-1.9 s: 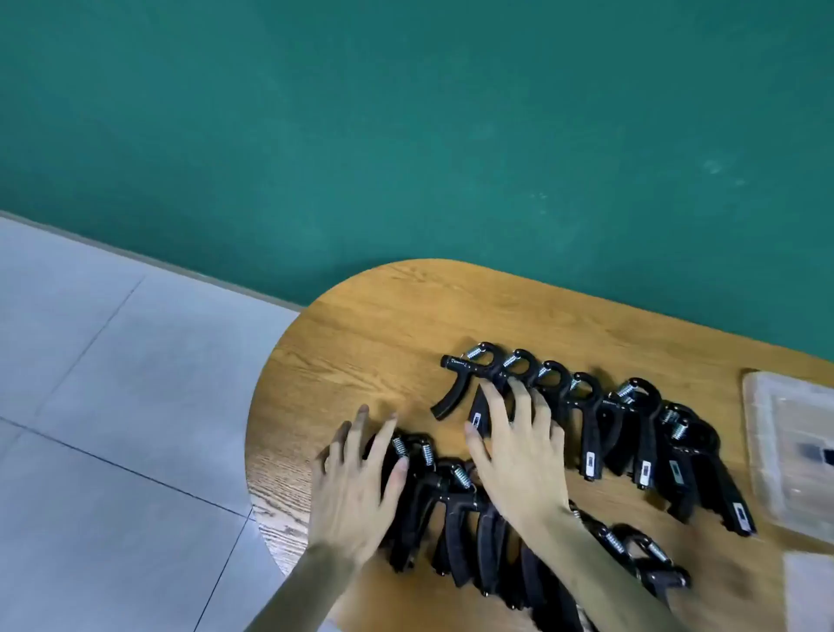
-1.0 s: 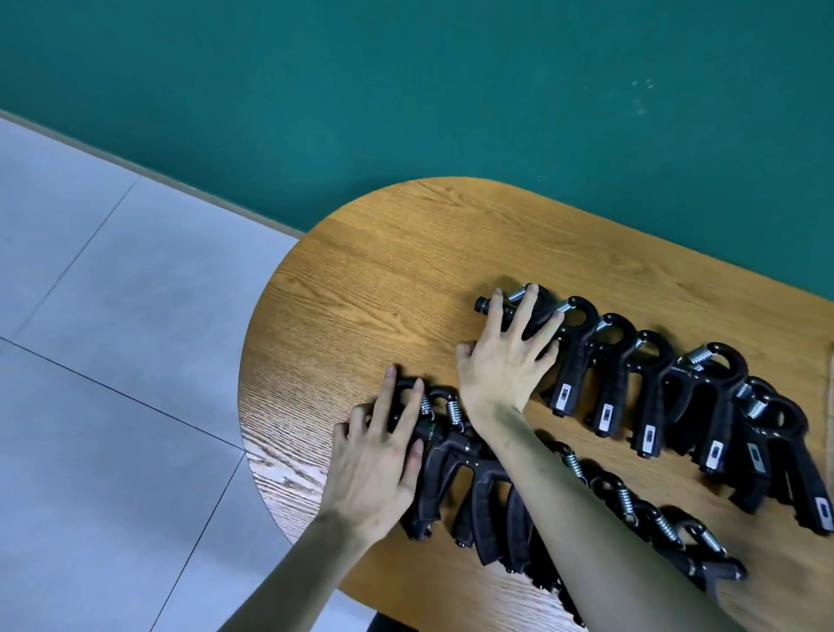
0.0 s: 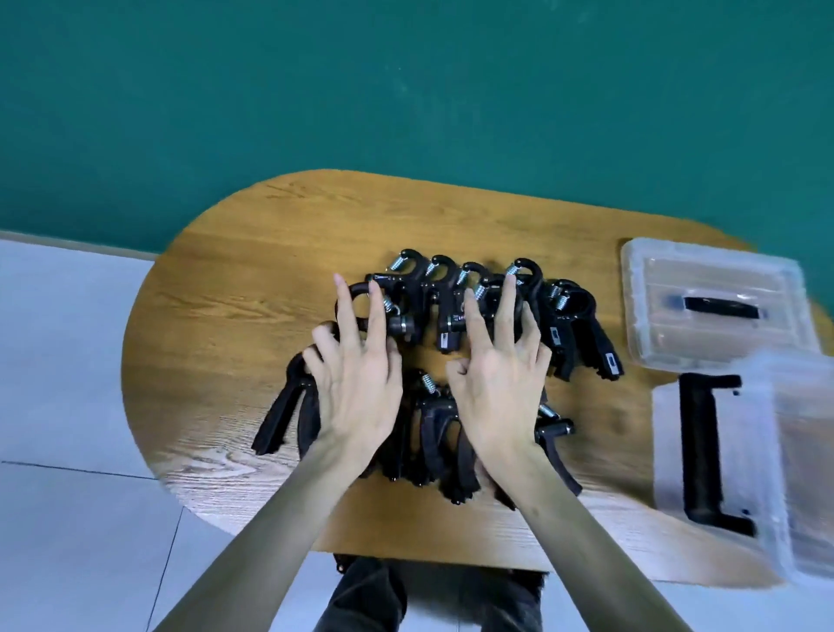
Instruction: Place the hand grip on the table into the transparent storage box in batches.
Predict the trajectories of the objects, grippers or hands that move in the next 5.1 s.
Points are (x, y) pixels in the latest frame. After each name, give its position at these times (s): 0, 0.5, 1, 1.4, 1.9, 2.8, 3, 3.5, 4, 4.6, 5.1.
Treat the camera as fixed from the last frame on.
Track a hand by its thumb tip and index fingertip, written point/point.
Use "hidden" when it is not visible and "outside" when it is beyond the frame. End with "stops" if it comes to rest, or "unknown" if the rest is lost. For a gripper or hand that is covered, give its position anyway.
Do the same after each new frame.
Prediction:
black hand grip: (502, 332) outside outside outside (800, 463) stops
black hand grip: (366, 336) outside outside (833, 458) (759, 448) (749, 453) stops
black hand grip: (401, 287) (401, 287) (401, 287) (401, 287) (401, 287) (401, 287) (401, 287) (401, 287) (401, 287) (394, 288) (417, 299)
left hand: (386, 344)/(366, 288) (776, 385)/(768, 302) outside (785, 461)/(780, 400) (713, 463)/(726, 397) outside (825, 409)/(788, 339) (451, 390)/(425, 332) (332, 396)/(309, 350) (322, 398)/(304, 351) (322, 393)/(299, 345)
right hand: (473, 365)/(476, 295) (825, 438)/outside outside outside (784, 491)/(786, 420) outside outside (529, 378)/(535, 324) (396, 335)/(405, 297) (358, 320)/(370, 266) (411, 327)/(388, 270)

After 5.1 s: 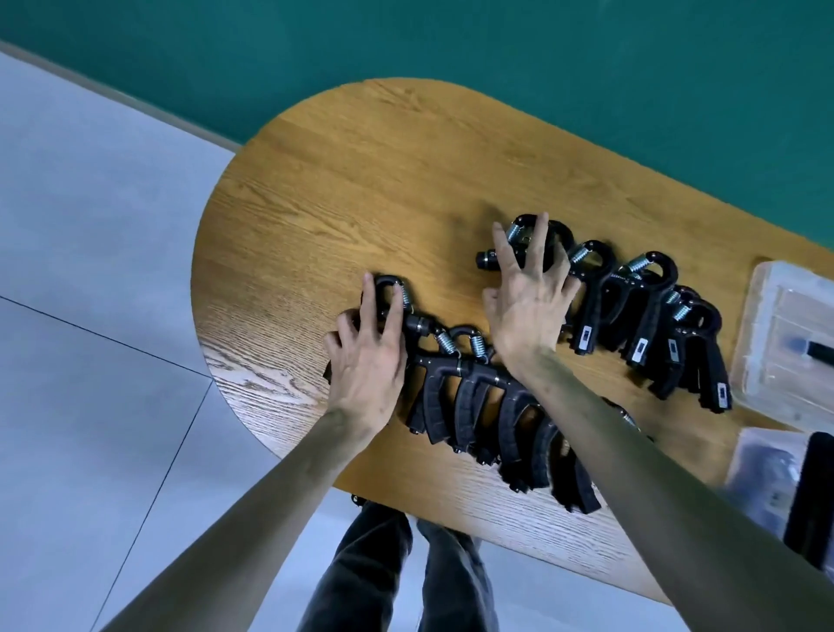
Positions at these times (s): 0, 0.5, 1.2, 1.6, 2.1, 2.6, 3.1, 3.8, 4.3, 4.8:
black hand grip: (528, 267) (654, 323) outside outside outside outside outside outside stops
black hand grip: (382, 328) (492, 325) outside outside (788, 499) (767, 492) (805, 510) outside outside hidden
left hand: (399, 342)/(389, 285) (518, 346)/(526, 285) outside outside (794, 533)/outside (776, 513)/(826, 462) outside outside (602, 388)/(571, 322) (450, 385)/(438, 335)
right hand: (509, 296)/(506, 226) (624, 353)/(645, 281) outside outside outside outside outside outside (700, 406)/(723, 338) (529, 327)/(559, 278)

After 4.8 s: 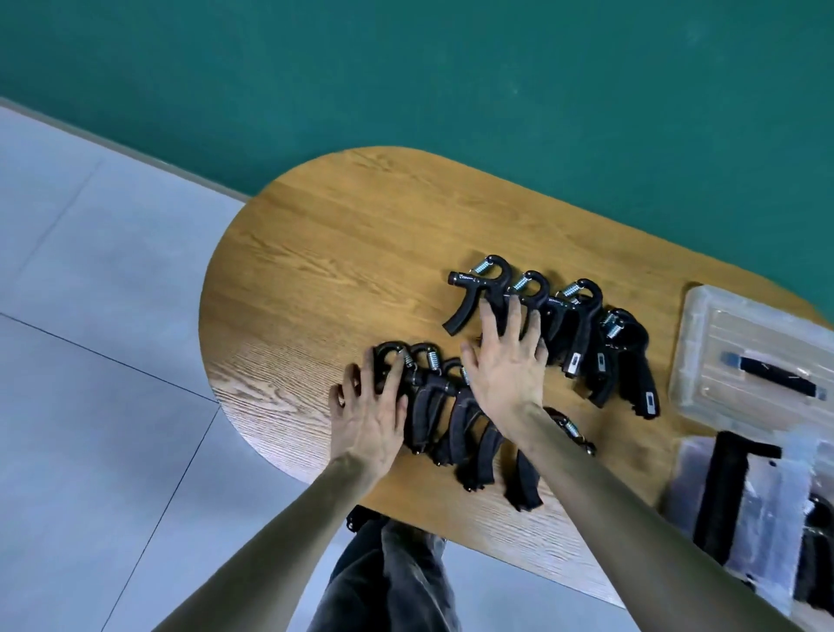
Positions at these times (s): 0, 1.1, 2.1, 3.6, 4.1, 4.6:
black hand grip: (480, 289) (492, 312) (822, 474) (824, 542) stops
black hand grip: (380, 384) (378, 373) (697, 449) (777, 525) stops
left hand: (403, 392)/(393, 350) (405, 382)/(393, 330) (707, 456)/(722, 401) (746, 537)/(781, 476) outside/(817, 481) (779, 427)/(757, 374)
right hand: (468, 342)/(492, 301) (480, 339)/(487, 282) (801, 505)/(833, 436) outside outside (804, 443)/(815, 398)

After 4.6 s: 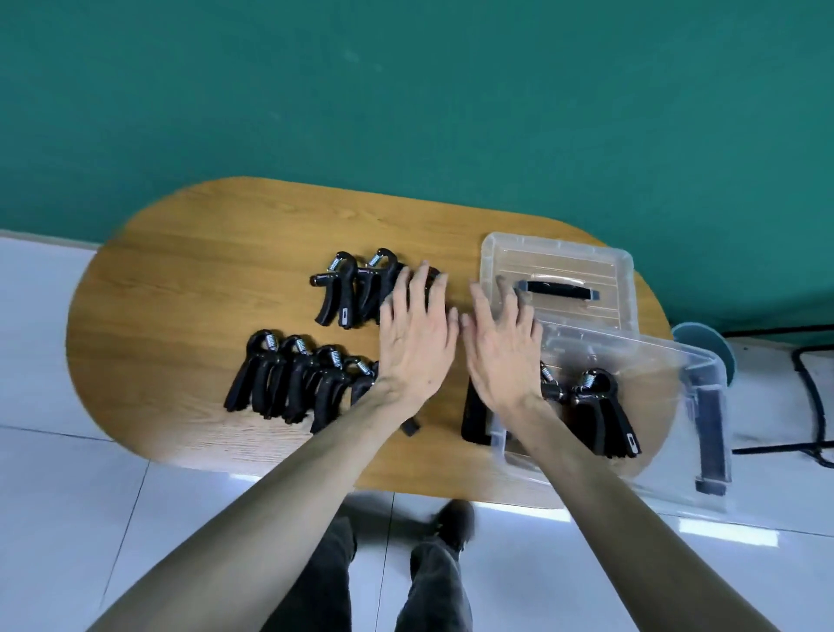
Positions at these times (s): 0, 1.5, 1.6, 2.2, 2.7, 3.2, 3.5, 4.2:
black hand grip: (336, 285) (326, 279) (323, 283) (319, 299) (372, 320) (558, 354) (647, 394) (612, 408)
black hand grip: (254, 366) (250, 363) (251, 363) (235, 345) (288, 333) (451, 348) (539, 375) (534, 393)
left hand: (446, 310)/(435, 279) (276, 376)/(256, 332) (273, 375)/(253, 333) (252, 341)/(238, 311) (313, 341)/(300, 302) (475, 355)/(464, 309) (558, 387)/(554, 339) (548, 400)/(551, 362)
right hand: (472, 318)/(479, 286) (330, 308)/(317, 265) (328, 310)/(315, 267) (316, 327)/(314, 276) (370, 349)/(366, 289) (535, 379)/(546, 313) (612, 414)/(636, 355) (600, 423)/(605, 377)

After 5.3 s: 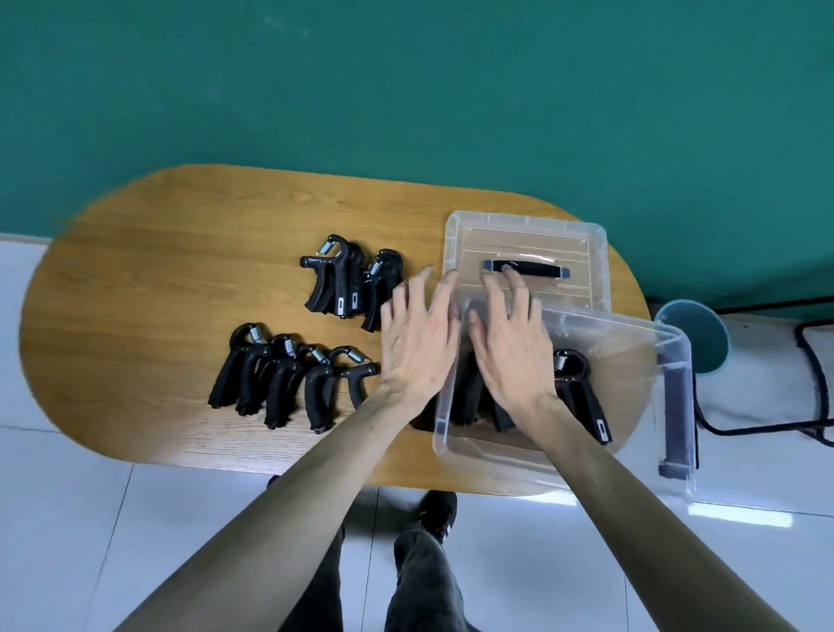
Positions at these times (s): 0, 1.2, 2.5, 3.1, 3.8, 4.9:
black hand grip: (330, 270) (330, 270) (308, 289) (357, 313) (607, 381) (563, 389)
black hand grip: (240, 361) (240, 361) (219, 352) (276, 327) (503, 366) (487, 379)
left hand: (445, 309)/(445, 273) (256, 358)/(243, 324) (241, 360)/(223, 316) (294, 340)/(285, 291) (512, 381)/(521, 325) (526, 356)/(512, 325)
right hand: (479, 312)/(490, 276) (292, 300)/(299, 255) (306, 314)/(291, 261) (349, 334)/(340, 271) (578, 407)/(597, 342) (552, 355)/(569, 327)

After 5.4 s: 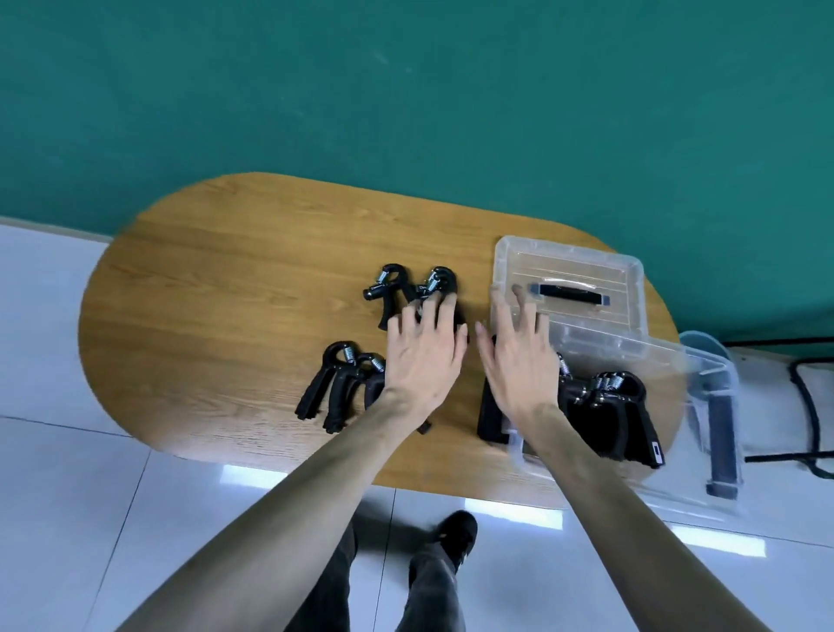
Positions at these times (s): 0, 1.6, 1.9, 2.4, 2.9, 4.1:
black hand grip: (390, 292) (388, 299) (390, 298) (441, 304) (624, 360) (641, 413)
black hand grip: (331, 375) (320, 365) (308, 350) (357, 333) (540, 350) (568, 396)
left hand: (458, 325)/(444, 298) (334, 388)/(323, 340) (322, 363)/(311, 317) (375, 343)/(365, 300) (552, 361)/(551, 310) (588, 383)/(578, 348)
right hand: (483, 327)/(498, 291) (375, 317)/(375, 273) (375, 318)/(377, 273) (432, 325)/(432, 271) (603, 380)/(623, 326) (619, 400)/(628, 372)

